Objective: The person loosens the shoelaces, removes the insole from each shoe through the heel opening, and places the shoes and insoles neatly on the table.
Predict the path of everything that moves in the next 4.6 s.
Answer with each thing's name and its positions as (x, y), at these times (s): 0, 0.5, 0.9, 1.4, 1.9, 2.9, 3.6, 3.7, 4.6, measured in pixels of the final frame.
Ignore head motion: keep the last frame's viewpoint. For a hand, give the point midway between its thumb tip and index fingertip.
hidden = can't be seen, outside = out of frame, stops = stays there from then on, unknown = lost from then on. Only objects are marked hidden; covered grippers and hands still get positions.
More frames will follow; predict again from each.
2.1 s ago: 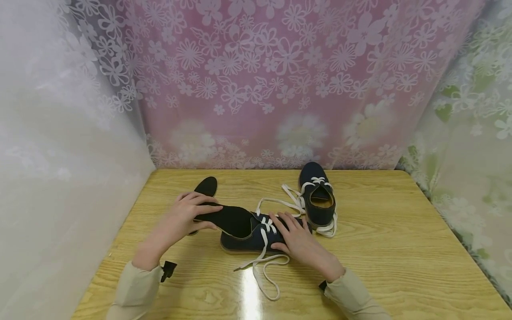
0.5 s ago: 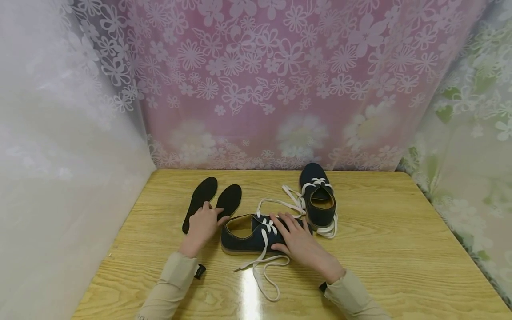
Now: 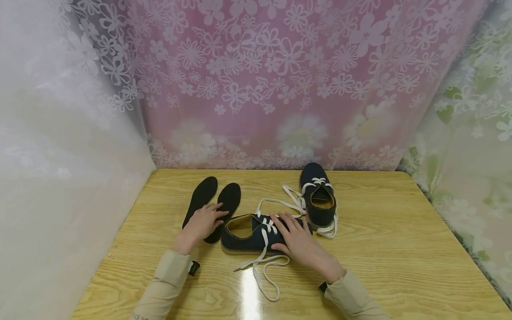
navy sneaker with white laces: (266, 235) (266, 235) (266, 235) (266, 235) (266, 233) (264, 238) (264, 247) (266, 249) (269, 249)
left hand: (231, 215) (229, 214) (231, 213) (245, 203) (267, 213) (265, 219) (266, 235) (268, 235) (266, 224)

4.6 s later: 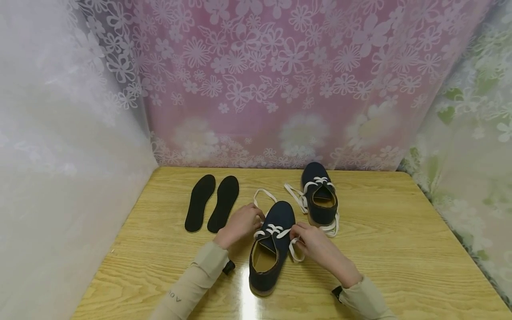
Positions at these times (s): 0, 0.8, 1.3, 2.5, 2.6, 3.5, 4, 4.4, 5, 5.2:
navy sneaker with white laces: (271, 247) (272, 246) (271, 246) (273, 247) (273, 247) (283, 225) (308, 210) (343, 208) (363, 223) (360, 227)
left hand: (268, 222) (261, 209) (263, 206) (266, 225) (268, 227) (279, 208) (305, 194) (341, 193) (365, 213) (363, 217)
right hand: (299, 240) (300, 230) (300, 228) (293, 231) (291, 229) (296, 207) (324, 195) (364, 192) (386, 206) (382, 208)

